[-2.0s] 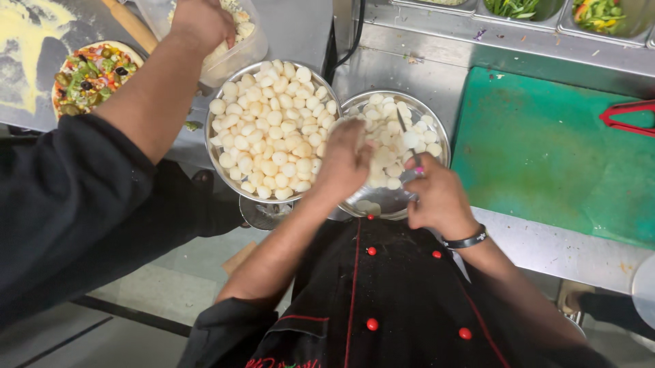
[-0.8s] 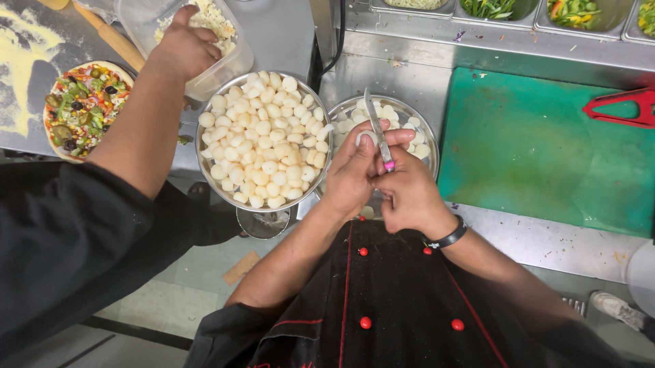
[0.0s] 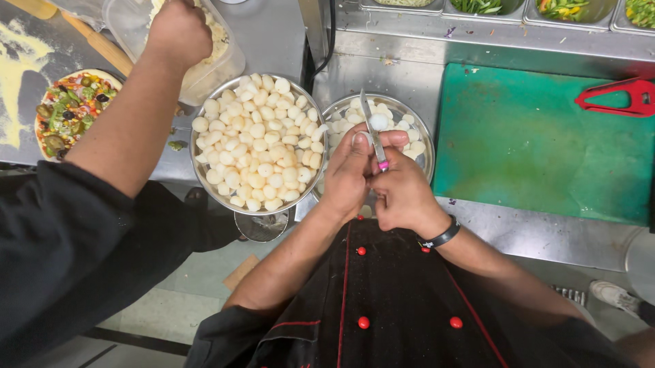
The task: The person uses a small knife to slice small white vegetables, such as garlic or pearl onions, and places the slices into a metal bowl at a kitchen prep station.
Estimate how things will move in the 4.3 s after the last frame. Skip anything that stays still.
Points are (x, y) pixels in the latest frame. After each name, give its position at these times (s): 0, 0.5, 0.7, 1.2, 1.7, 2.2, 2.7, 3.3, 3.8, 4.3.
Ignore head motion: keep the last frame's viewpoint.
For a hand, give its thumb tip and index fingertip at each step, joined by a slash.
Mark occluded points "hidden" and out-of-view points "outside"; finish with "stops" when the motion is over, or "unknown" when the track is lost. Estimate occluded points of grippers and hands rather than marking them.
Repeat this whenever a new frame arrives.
small knife with pink collar: (378, 147) (371, 155) (366, 160) (367, 171) (400, 143) (397, 142) (394, 138) (392, 141) (383, 150) (389, 141)
left hand: (359, 135)/(382, 129) (359, 138)/(383, 127) (351, 133)/(379, 125) (362, 122)/(383, 126) (321, 106)/(313, 83) (282, 93)/(274, 83) (383, 129)/(390, 118) (377, 135)/(393, 126) (378, 135)/(391, 129) (373, 133)/(390, 126)
right hand: (380, 198)/(372, 190) (376, 206)/(379, 204) (375, 208)/(372, 202) (368, 202)/(372, 194) (399, 187)/(392, 178) (399, 184)/(390, 174) (396, 182)/(385, 176) (391, 190)/(390, 183) (384, 198)/(385, 191) (389, 186)/(383, 182)

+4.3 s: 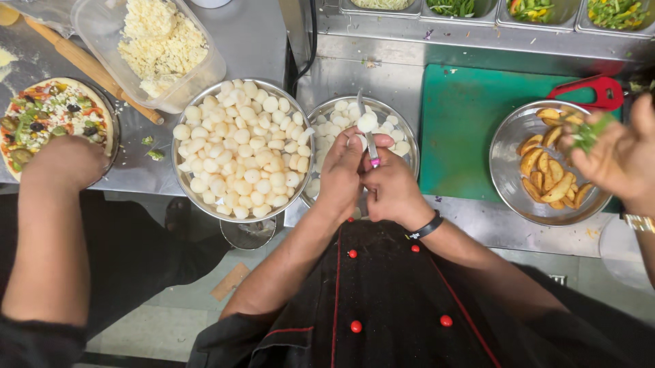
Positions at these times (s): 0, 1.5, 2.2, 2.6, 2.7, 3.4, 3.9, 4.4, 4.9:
small knife with pink collar: (370, 146) (386, 148) (395, 136) (375, 145) (368, 145) (370, 145) (359, 162) (373, 150) (376, 151)
small round white vegetable: hidden hidden (373, 147) (362, 140) (358, 140) (355, 142) (364, 143) hidden hidden
left hand: (354, 138)/(371, 131) (239, 103)/(235, 90) (388, 152)/(390, 135) (352, 138)/(375, 131) (351, 138)/(373, 129) (346, 137)/(366, 131) (340, 133)/(357, 128) (274, 157)/(259, 151) (297, 143)/(291, 136)
right hand: (372, 191)/(366, 187) (394, 195)/(389, 186) (392, 184)/(382, 175) (376, 196)/(370, 189) (372, 197)/(369, 191) (369, 196)/(363, 189) (367, 207)/(357, 200) (380, 195)/(370, 183) (377, 194)/(368, 183)

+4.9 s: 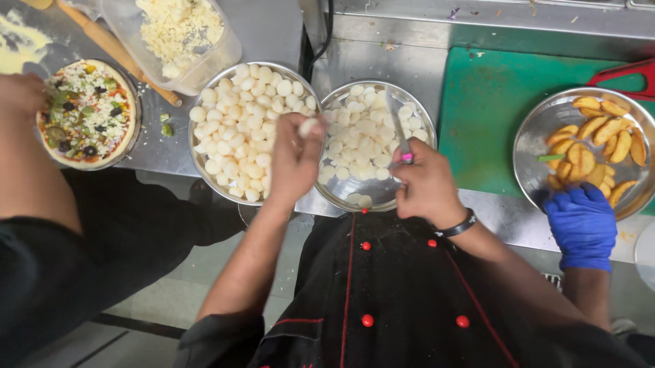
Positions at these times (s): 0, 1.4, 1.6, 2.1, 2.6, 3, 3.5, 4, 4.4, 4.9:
small knife with pink collar: (402, 141) (373, 151) (374, 151) (384, 146) (384, 143) (379, 148) (378, 149) (395, 141) (395, 141) (361, 137)
small round white vegetable: (309, 128) (371, 139) (365, 136) (366, 136) (369, 135) (370, 134) hidden hidden hidden hidden
left hand: (321, 130)/(315, 122) (355, 121)/(383, 126) (367, 134)/(383, 127) (350, 131)/(379, 125) (362, 132)/(388, 128) (362, 134)/(384, 126) (358, 133)/(360, 125) (297, 127)/(299, 96) (300, 117)/(301, 93) (344, 139)/(359, 120)
right hand: (401, 187)/(392, 174) (388, 199)/(389, 175) (390, 190)/(394, 164) (393, 201)/(382, 186) (384, 194)/(378, 185) (381, 197)/(376, 189) (387, 205)/(379, 192) (402, 195)/(391, 179) (399, 193)/(390, 181) (364, 187)/(349, 174)

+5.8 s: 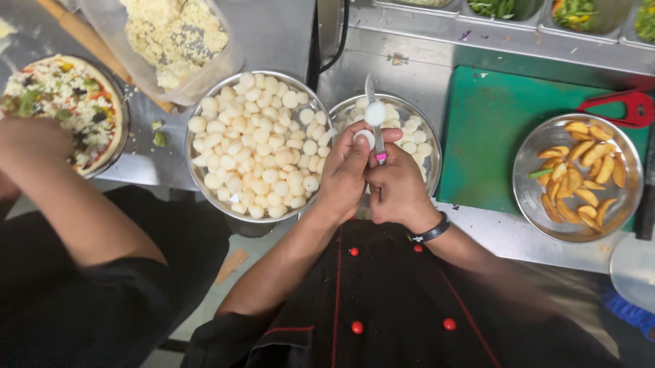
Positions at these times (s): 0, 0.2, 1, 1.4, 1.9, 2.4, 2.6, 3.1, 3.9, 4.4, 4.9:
small knife with pink collar: (378, 139) (368, 153) (380, 152) (392, 148) (400, 131) (413, 129) (411, 130) (391, 143) (404, 152) (422, 139) (400, 140)
small round white vegetable: hidden hidden hidden hidden (367, 115) (404, 136) (398, 138) (387, 132) (363, 134) hidden hidden
left hand: (360, 137)/(378, 126) (362, 139)/(379, 124) (289, 125)/(293, 102) (307, 130)/(305, 111) (362, 122)/(368, 103) (399, 137)/(417, 119) (394, 136)/(417, 124) (376, 131)/(397, 118) (368, 137)/(369, 128) (325, 132)/(320, 116) (323, 123)/(315, 108)
right hand: (377, 188)/(373, 186) (378, 205)/(371, 198) (400, 197)/(396, 180) (403, 192)/(400, 182) (404, 179)/(393, 164) (412, 181)/(401, 169) (412, 182)/(400, 171) (398, 196)/(389, 183) (412, 191)/(407, 181) (427, 186)/(423, 174) (408, 183)/(400, 172)

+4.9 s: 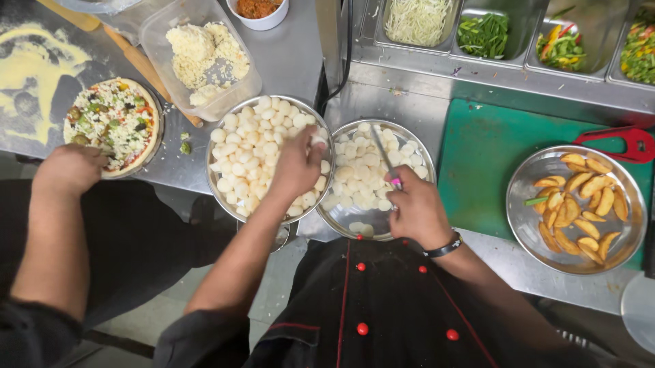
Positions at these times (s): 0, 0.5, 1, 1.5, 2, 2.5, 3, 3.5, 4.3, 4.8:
small knife with pink collar: (390, 168) (383, 158) (370, 164) (365, 180) (378, 161) (376, 162) (365, 182) (394, 167) (372, 156) (381, 154)
small round white vegetable: hidden (368, 155) (354, 155) (355, 154) (357, 158) (361, 161) (367, 162) hidden hidden hidden
left hand: (323, 149)/(318, 135) (368, 156)/(378, 137) (354, 153)/(368, 146) (331, 144)/(365, 144) (362, 161)/(366, 145) (357, 159)/(377, 147) (358, 160)/(359, 141) (312, 163)/(317, 144) (356, 156)/(361, 141) (369, 158)/(369, 147)
right hand: (396, 208)/(388, 197) (382, 209)/(371, 192) (374, 214)/(366, 203) (381, 226)/(371, 216) (385, 210)/(376, 197) (381, 211)/(375, 203) (378, 227)/(365, 214) (406, 208)/(407, 199) (380, 203)/(370, 190) (379, 205)/(377, 195)

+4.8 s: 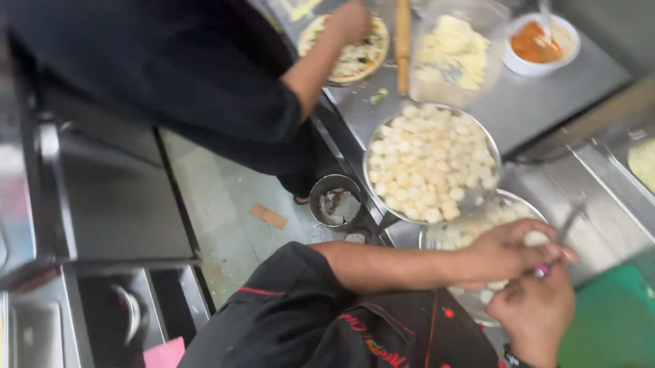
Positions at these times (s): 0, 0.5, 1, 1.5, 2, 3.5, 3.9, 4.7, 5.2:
small knife with pink collar: (553, 252) (546, 250) (519, 252) (532, 256) (555, 275) (547, 259) (513, 262) (509, 260) (532, 276)
left hand: (551, 248)/(553, 238) (541, 244)/(551, 242) (534, 226)/(546, 233) (542, 236)/(556, 240) (523, 230)/(522, 213) (548, 244)/(567, 251) (537, 223)/(554, 240) (540, 237)/(554, 246) (495, 178)/(498, 164)
right hand: (502, 286)/(510, 277) (505, 283)/(508, 276) (498, 291)/(496, 287) (504, 298)/(504, 287) (520, 318)/(520, 300) (516, 300)/(512, 279) (492, 307)/(489, 293) (486, 303)/(489, 299) (511, 312)/(517, 299)

